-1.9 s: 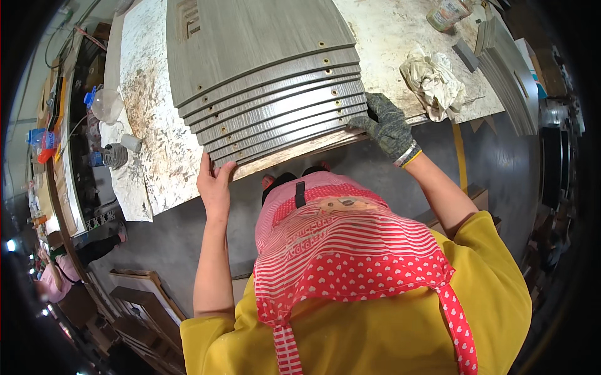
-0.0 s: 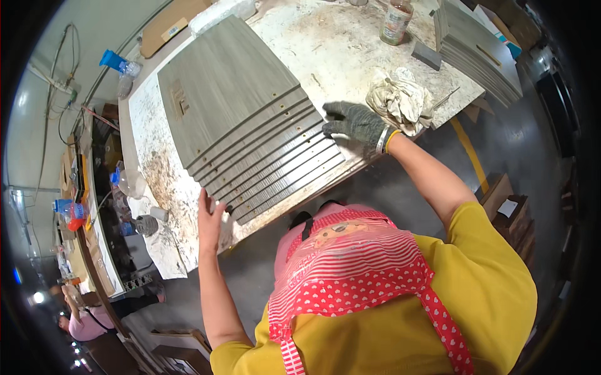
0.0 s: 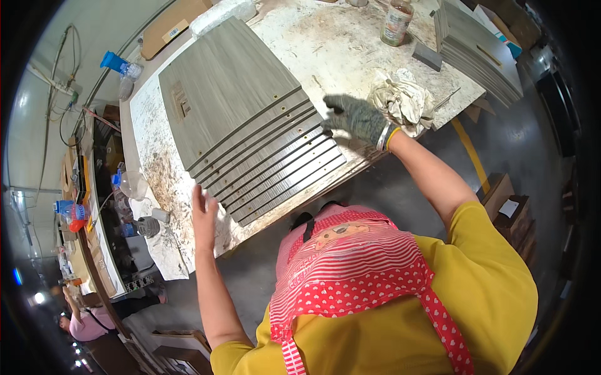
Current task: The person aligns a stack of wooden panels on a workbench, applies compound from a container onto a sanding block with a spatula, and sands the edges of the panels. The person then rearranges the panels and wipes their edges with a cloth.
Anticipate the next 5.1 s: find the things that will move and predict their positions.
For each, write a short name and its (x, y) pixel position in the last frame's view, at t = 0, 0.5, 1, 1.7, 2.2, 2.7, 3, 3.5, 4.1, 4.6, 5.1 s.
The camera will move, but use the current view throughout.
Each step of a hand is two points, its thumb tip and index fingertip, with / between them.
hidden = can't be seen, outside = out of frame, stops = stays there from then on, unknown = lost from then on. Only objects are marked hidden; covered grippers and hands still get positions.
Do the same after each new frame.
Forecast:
stack of grey wooden panels: (244, 118) (241, 115) (242, 115) (245, 113) (248, 120) (241, 119) (233, 110) stops
grey sanding block: (161, 216) (161, 216) (161, 216) (161, 216) (161, 216) (161, 216) (161, 216) (157, 214) (141, 223) (143, 217) (143, 230)
left hand: (215, 200)/(196, 186) (203, 165)/(190, 157) (178, 143)/(176, 142) (194, 153)/(185, 144) (226, 191)/(211, 180) (226, 186)/(204, 183) (231, 218)/(212, 203) (138, 221)/(135, 219) (133, 213)/(135, 215) (132, 217)/(135, 219) (141, 240)/(144, 239)
right hand: (325, 123)/(328, 103) (300, 106)/(306, 97) (285, 92)/(293, 72) (290, 93)/(295, 75) (322, 134)/(325, 113) (323, 132)/(326, 114) (320, 118)/(321, 96) (165, 225)/(162, 205) (145, 217)/(140, 213) (150, 216)/(144, 212) (145, 223)/(144, 230)

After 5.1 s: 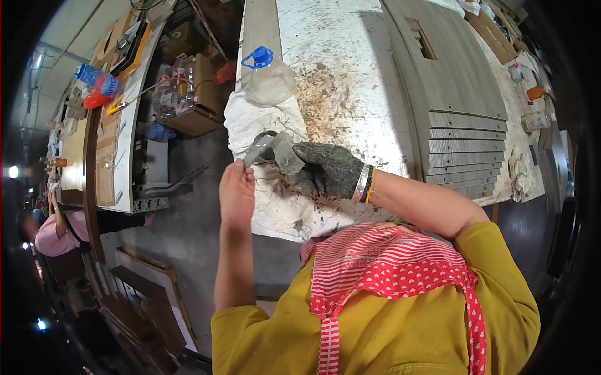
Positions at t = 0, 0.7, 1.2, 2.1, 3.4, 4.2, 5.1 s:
grey sanding block: (286, 155) (281, 155) (273, 130) (333, 139) (506, 198) (491, 201) (493, 202)
left hand: (236, 162)/(240, 161) (248, 165)/(252, 165) (238, 160)/(237, 161) (330, 165)/(322, 158) (436, 238)/(435, 233) (425, 65)/(425, 55) (433, 60)/(435, 47)
right hand: (298, 147)/(284, 155) (289, 146)/(278, 155) (277, 132)/(284, 131) (351, 150)/(333, 143) (507, 209)/(503, 197) (487, 207)/(495, 197) (488, 205)/(497, 198)

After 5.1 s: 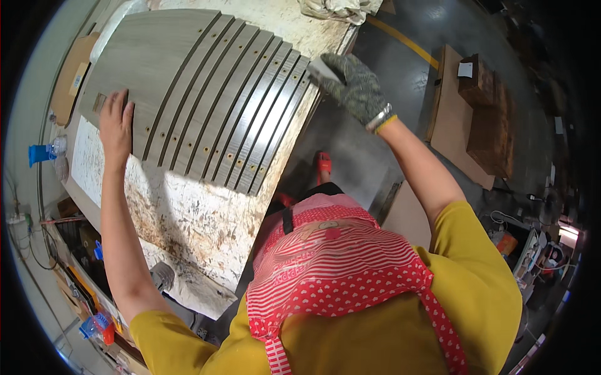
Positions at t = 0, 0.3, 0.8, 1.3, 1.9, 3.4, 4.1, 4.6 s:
grey sanding block: (322, 71) (298, 89) (306, 65) (243, 172) (299, 44) (210, 162) (192, 192) (254, 32)
right hand: (321, 82)/(323, 59) (303, 103)/(299, 86) (310, 76)/(310, 55) (262, 187)/(242, 177) (305, 53)/(309, 31) (241, 172)/(229, 163) (219, 201)/(204, 188) (261, 39)/(269, 28)

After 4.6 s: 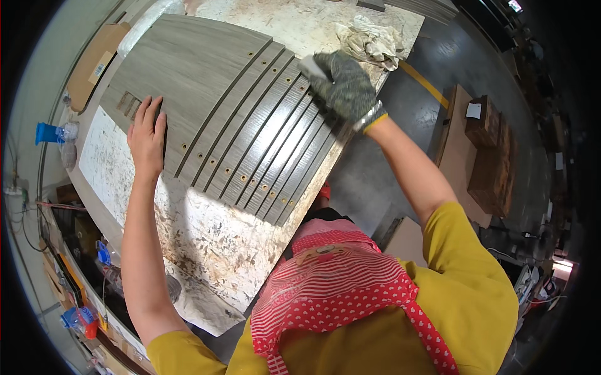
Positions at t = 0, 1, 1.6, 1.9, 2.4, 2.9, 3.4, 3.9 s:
grey sanding block: (313, 68) (264, 99) (305, 43) (248, 100) (270, 53) (191, 148) (188, 271) (202, 290)
left hand: (162, 113)/(158, 98) (164, 112)/(160, 96) (166, 110)/(162, 94) (164, 114)/(160, 98) (166, 113)/(162, 98) (163, 111)/(164, 95) (162, 89)/(157, 85) (163, 109)/(164, 95)
right hand: (311, 74)/(318, 63) (269, 117)/(269, 92) (301, 47)/(314, 33) (257, 118)/(252, 93) (269, 58)/(279, 44) (211, 166)/(198, 139) (196, 279)/(192, 264) (269, 194)/(247, 171)

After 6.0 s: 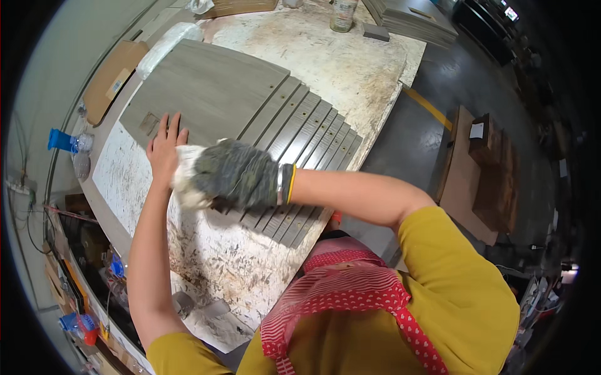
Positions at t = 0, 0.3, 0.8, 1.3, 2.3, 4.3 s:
crumpled off-white cloth: (191, 176) (338, 60) (316, 81) (309, 98) (224, 234) (309, 126)
right hand: (219, 200)/(201, 188) (336, 66)/(331, 49) (332, 102)/(318, 83) (325, 101)/(313, 85) (244, 254)/(228, 236) (312, 151)/(304, 132)

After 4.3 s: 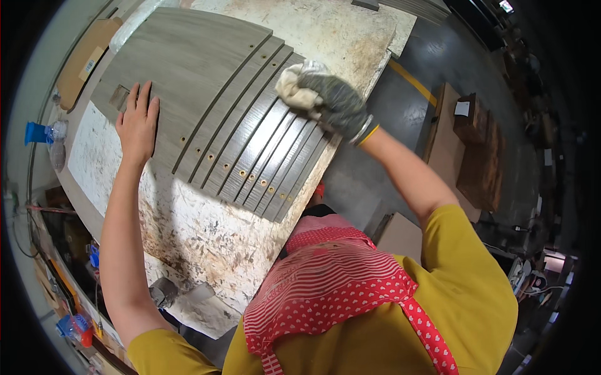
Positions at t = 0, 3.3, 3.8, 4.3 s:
crumpled off-white cloth: (300, 86) (253, 224) (255, 237) (305, 142)
right hand: (302, 113)/(294, 92) (286, 200)/(263, 223) (288, 225)/(264, 214) (316, 141)/(313, 133)

